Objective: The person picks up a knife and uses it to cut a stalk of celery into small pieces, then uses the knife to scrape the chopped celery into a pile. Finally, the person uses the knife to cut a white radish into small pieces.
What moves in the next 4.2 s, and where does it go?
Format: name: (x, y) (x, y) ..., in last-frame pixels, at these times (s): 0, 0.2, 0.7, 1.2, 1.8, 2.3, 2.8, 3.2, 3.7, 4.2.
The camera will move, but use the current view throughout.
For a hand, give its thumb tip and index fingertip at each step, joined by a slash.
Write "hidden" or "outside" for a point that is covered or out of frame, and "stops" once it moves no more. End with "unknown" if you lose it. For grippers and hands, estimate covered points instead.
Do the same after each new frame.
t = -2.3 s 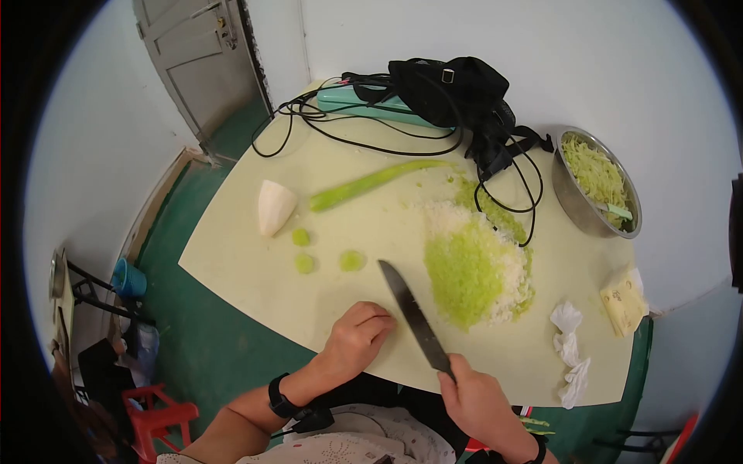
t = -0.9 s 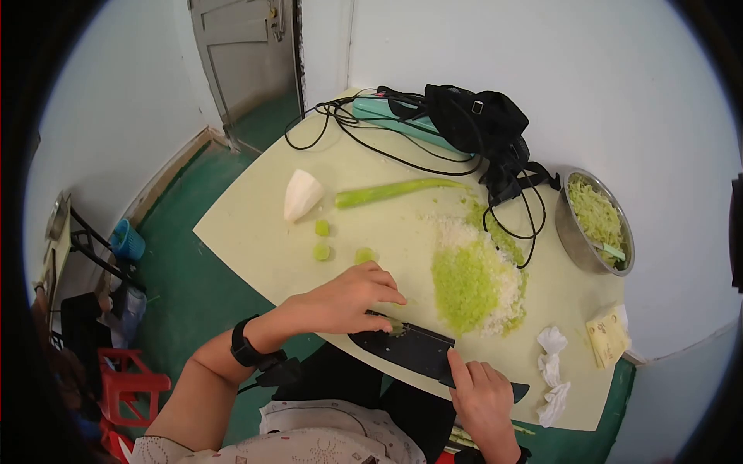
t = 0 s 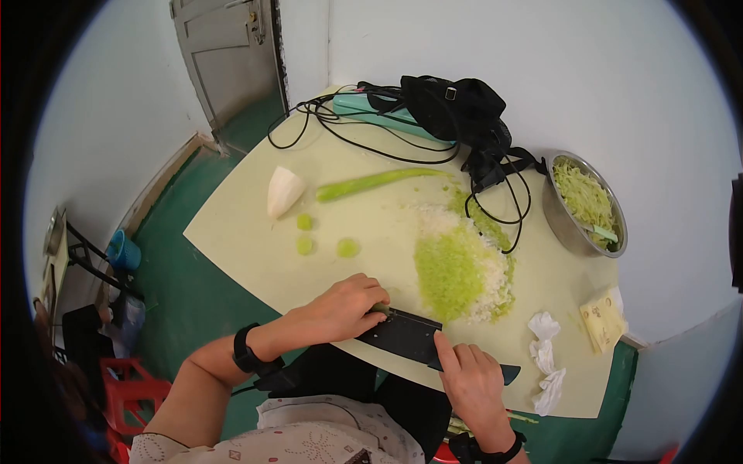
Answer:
black kitchen knife: (420, 341) (419, 340) (418, 341) (417, 340) (430, 347) (451, 335) (424, 330) (404, 320) (398, 309) (403, 293)
bunch of thin green vegetable strips: (381, 309) (380, 307) (377, 308) (377, 305) (377, 289) stops
left hand: (379, 319)/(383, 304) (379, 317)/(383, 301) (374, 317)/(383, 303) (376, 314)/(386, 303) (377, 297)/(388, 288) (379, 285)/(378, 279) (372, 291)/(377, 282) (377, 299)/(377, 287) stops
right hand: (451, 368)/(442, 335) (450, 366)/(442, 335) (452, 369)/(441, 338) (451, 365)/(441, 336) (467, 374)/(461, 344) (454, 384)/(458, 367) (428, 376)/(435, 358) (411, 372)/(421, 349) (409, 364)/(420, 334) (409, 353)/(420, 310)

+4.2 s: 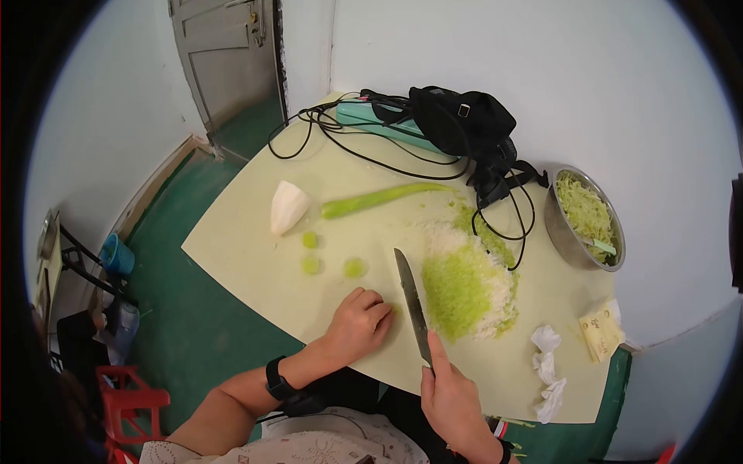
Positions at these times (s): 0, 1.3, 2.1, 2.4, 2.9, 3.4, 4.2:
black kitchen knife: (417, 316) (407, 315) (402, 312) (407, 305) (403, 304) (395, 302) (402, 304)
right hand: (423, 374)/(434, 333) (420, 371)/(428, 330) (417, 369)/(421, 327) (417, 366)/(423, 324) (413, 359)/(420, 318) stops

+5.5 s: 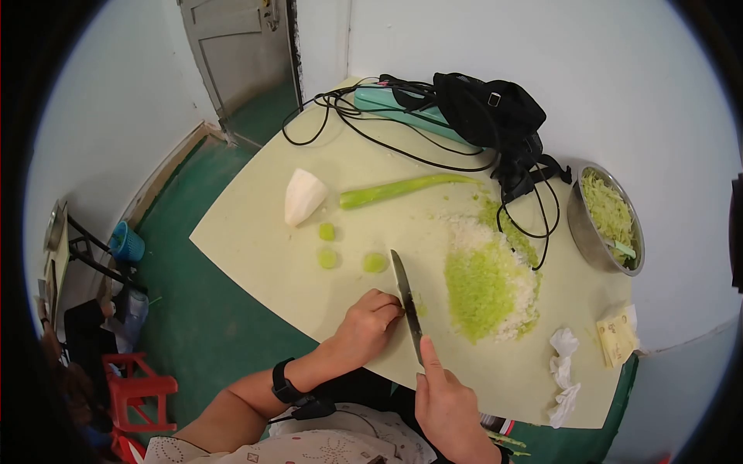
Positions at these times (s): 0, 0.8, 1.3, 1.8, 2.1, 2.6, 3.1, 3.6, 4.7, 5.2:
black kitchen knife: (412, 316) (410, 312) (408, 313) (408, 316) (412, 308) (406, 313) (433, 307) (422, 300) (416, 300) (441, 300)
left hand: (394, 319)/(401, 314) (390, 319)/(398, 312) (389, 320)/(397, 314) (386, 312)/(389, 308) (386, 312)/(389, 309) (388, 310)/(390, 305) (391, 310)/(399, 298) (392, 310)/(397, 301) (384, 307)/(390, 301) (387, 308)/(391, 302)
right hand: (422, 377)/(431, 338) (419, 376)/(429, 334) (416, 374)/(426, 333) (416, 377)/(427, 335) (418, 370)/(430, 328) (415, 377)/(424, 335) (441, 364)/(451, 323) (434, 358)/(440, 318) (426, 361)/(435, 320) (449, 355)/(459, 315)

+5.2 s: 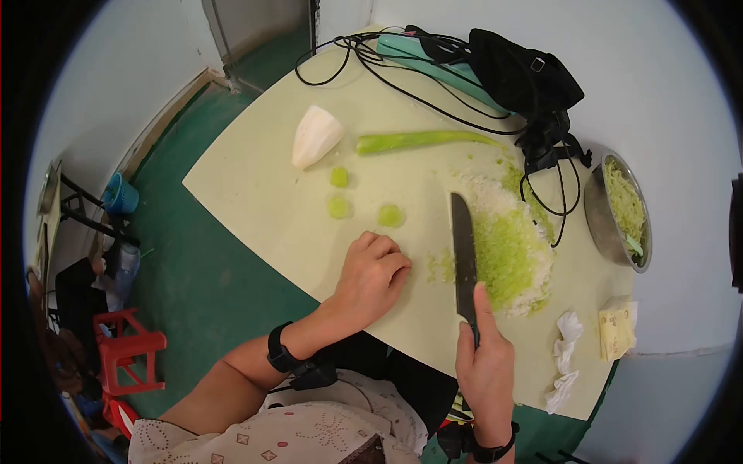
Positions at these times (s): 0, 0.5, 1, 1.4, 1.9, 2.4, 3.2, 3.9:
black kitchen knife: (466, 267) (460, 266) (462, 270) (459, 266) (464, 266) (473, 268) (445, 268) (494, 273)
right hand: (468, 328)/(484, 285) (460, 330)/(477, 287) (459, 335)/(478, 290) (459, 331)/(476, 287) (465, 328)/(482, 285) (471, 331)/(489, 290) (446, 333)/(464, 288) (489, 324)/(509, 287)

